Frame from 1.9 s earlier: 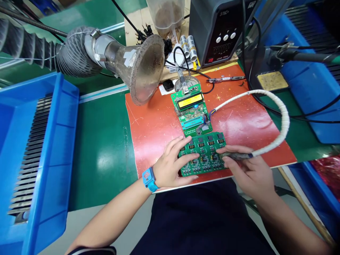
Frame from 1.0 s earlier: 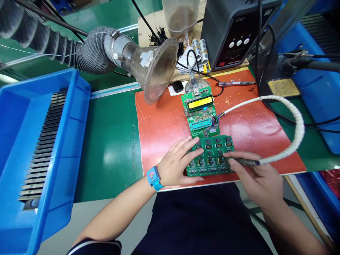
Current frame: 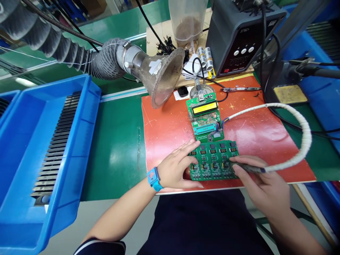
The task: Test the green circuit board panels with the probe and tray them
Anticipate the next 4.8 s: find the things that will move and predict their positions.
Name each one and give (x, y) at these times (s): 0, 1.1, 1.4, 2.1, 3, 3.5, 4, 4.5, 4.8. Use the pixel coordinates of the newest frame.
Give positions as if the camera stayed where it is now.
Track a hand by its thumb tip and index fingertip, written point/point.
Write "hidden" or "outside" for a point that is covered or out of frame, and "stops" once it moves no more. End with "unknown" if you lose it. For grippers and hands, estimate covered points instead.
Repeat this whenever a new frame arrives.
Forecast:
test probe with white wrapped cable: (251, 169) (252, 168) (253, 167) (253, 167) (252, 167) (254, 167) (244, 170) (239, 171) (240, 170)
right hand: (236, 168)/(234, 161) (236, 167)/(234, 161) (236, 168)/(234, 161) (235, 167)/(233, 162) (236, 166)/(233, 161) (236, 166)/(235, 161) (226, 168)/(226, 162) stops

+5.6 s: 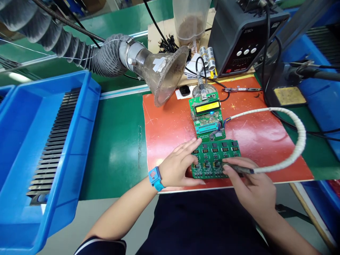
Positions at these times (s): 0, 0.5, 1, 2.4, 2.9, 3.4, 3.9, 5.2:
left hand: (204, 187)/(197, 166) (211, 188)/(216, 162) (211, 187)/(214, 160) (202, 187)/(194, 167) stops

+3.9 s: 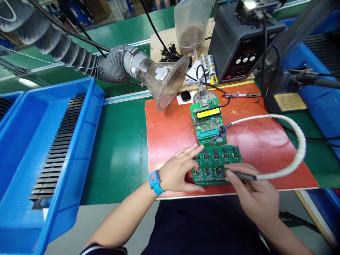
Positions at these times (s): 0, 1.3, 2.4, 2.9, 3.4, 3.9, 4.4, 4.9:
test probe with white wrapped cable: (244, 176) (244, 176) (232, 175) stops
right hand: (229, 174)/(227, 169) (229, 173)/(227, 169) (219, 172)/(217, 168) stops

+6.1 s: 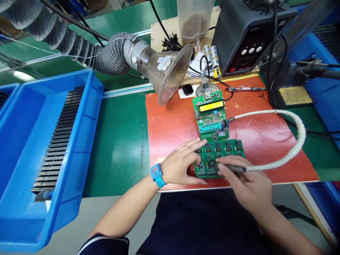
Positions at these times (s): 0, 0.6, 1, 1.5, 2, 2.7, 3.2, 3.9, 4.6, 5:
test probe with white wrapped cable: (235, 168) (222, 168) (222, 168) (221, 168) (222, 168) (222, 168) (222, 168) (222, 167) (222, 167) (280, 170)
green circuit board panel: (219, 159) (219, 159) (219, 159) (219, 159) (219, 159) (219, 159) (219, 159) (219, 159) (220, 159) (205, 151)
right hand: (221, 165)/(219, 163) (212, 166)/(209, 163) (211, 166)/(208, 164) (210, 164)/(208, 165) (211, 165)/(209, 164) (211, 166)/(208, 165) (211, 166)/(208, 165) (210, 166)/(208, 164) (211, 166)/(208, 164) (253, 168)/(254, 160)

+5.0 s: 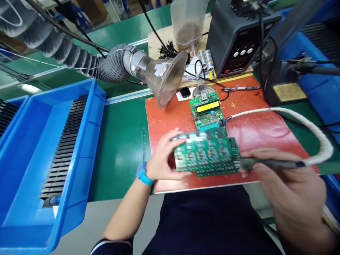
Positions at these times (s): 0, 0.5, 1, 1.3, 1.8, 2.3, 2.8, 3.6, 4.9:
test probe with white wrapped cable: (274, 164) (263, 156) (261, 158) (261, 158) (261, 159) (262, 158) (262, 158) (261, 158) (252, 159)
green circuit board panel: (203, 150) (164, 133) stops
left hand: (190, 175)/(187, 140) (160, 147)/(155, 131) (198, 177)/(201, 153) (198, 176)/(200, 153) (199, 175)/(198, 156) (198, 186)/(197, 161) (199, 180)/(196, 163) stops
right hand: (249, 163)/(250, 155) (249, 158)/(246, 151) (247, 159)/(245, 153) (245, 158)/(244, 155) (246, 161)/(244, 156) (246, 160)/(244, 156) (246, 160)/(244, 155) (246, 160)/(243, 155) (239, 160)/(236, 156)

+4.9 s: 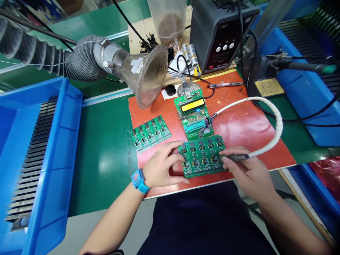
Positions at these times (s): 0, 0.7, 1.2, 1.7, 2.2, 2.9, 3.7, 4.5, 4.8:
test probe with white wrapped cable: (236, 157) (234, 156) (233, 157) (233, 157) (233, 156) (233, 157) (235, 157) (223, 160) (223, 159)
left hand: (188, 183)/(183, 162) (189, 183)/(183, 162) (189, 184)/(183, 162) (198, 189)/(198, 159) (201, 180)/(204, 160) (198, 183)/(194, 162) stops
right hand: (225, 159)/(222, 154) (221, 158)/(219, 155) (222, 159)/(219, 155) (222, 159)/(219, 155) (222, 158)/(219, 154) (222, 158)/(220, 154) (223, 158)/(221, 154) (213, 161)/(210, 156) (212, 159)/(211, 158)

